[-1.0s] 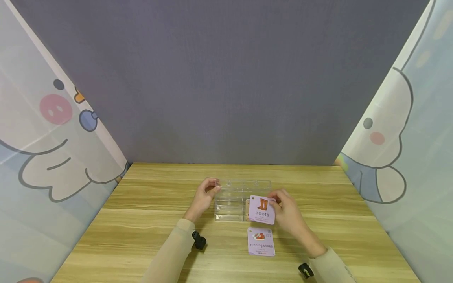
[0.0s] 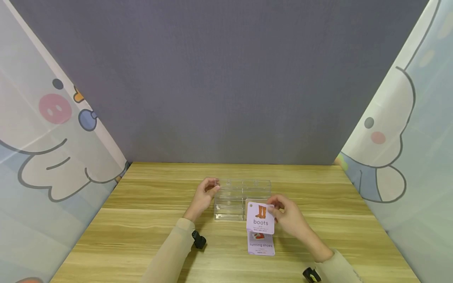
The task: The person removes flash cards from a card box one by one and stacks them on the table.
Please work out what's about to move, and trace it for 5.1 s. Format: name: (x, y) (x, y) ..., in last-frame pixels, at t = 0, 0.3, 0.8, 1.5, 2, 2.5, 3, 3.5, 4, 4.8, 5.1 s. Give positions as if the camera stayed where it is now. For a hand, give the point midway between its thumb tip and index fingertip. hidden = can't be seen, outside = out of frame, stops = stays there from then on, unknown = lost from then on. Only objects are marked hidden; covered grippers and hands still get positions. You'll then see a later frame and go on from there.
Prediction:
purple boots flash card: (260, 218) (261, 221) (263, 226) (263, 231) (262, 237) (261, 239) stops
right hand: (269, 211) (268, 214) (270, 220) (271, 226) (269, 230) (267, 233) (266, 234) (267, 236) (267, 237) (268, 229) (268, 223)

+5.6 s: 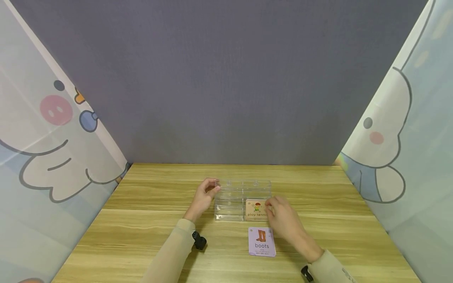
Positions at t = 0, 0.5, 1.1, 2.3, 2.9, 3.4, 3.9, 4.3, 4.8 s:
right hand: (267, 213) (268, 206) (266, 208) (266, 208) (267, 207) (267, 204) (269, 201) (270, 202) (271, 205)

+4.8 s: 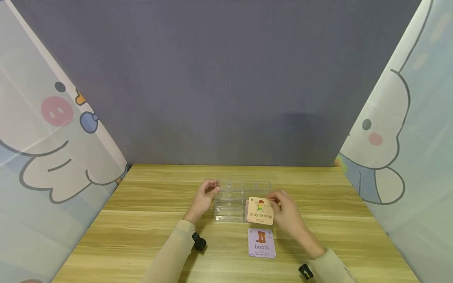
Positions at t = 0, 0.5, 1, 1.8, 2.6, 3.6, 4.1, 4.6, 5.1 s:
yellow play tennis flash card: (260, 211) (261, 214) (262, 218) (262, 226) (262, 232) (262, 241) stops
right hand: (271, 206) (271, 208) (272, 212) (271, 218) (270, 226) (269, 234) stops

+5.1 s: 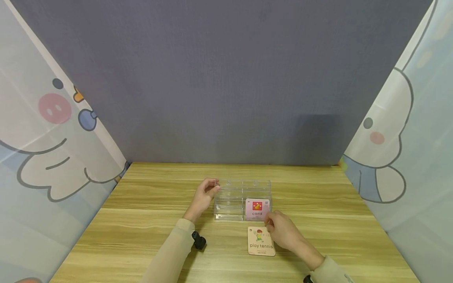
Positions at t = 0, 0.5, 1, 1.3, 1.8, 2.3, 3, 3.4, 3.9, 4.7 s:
right hand: (268, 232) (268, 227) (267, 221) (267, 217) (266, 210) (266, 206) stops

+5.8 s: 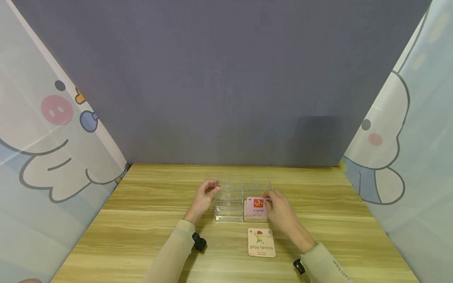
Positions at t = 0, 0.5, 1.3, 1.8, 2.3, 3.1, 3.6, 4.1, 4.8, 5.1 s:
pink flash card labeled card: (258, 208) (258, 206) (259, 207) (260, 206) (261, 209) (261, 212) (262, 216) (264, 220) (264, 226) (264, 229)
right hand: (265, 204) (266, 202) (267, 201) (267, 201) (268, 203) (270, 207) (271, 210) (272, 214) (272, 220) (272, 223)

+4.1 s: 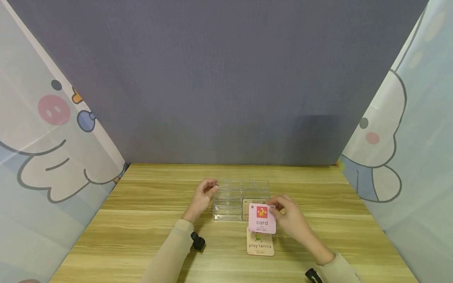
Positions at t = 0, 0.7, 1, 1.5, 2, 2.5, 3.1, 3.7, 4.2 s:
pink flash card labeled card: (262, 219) (262, 225) (263, 227) (261, 233) (260, 237) (260, 238) stops
right hand: (271, 212) (271, 219) (270, 222) (268, 227) (267, 230) (266, 233) stops

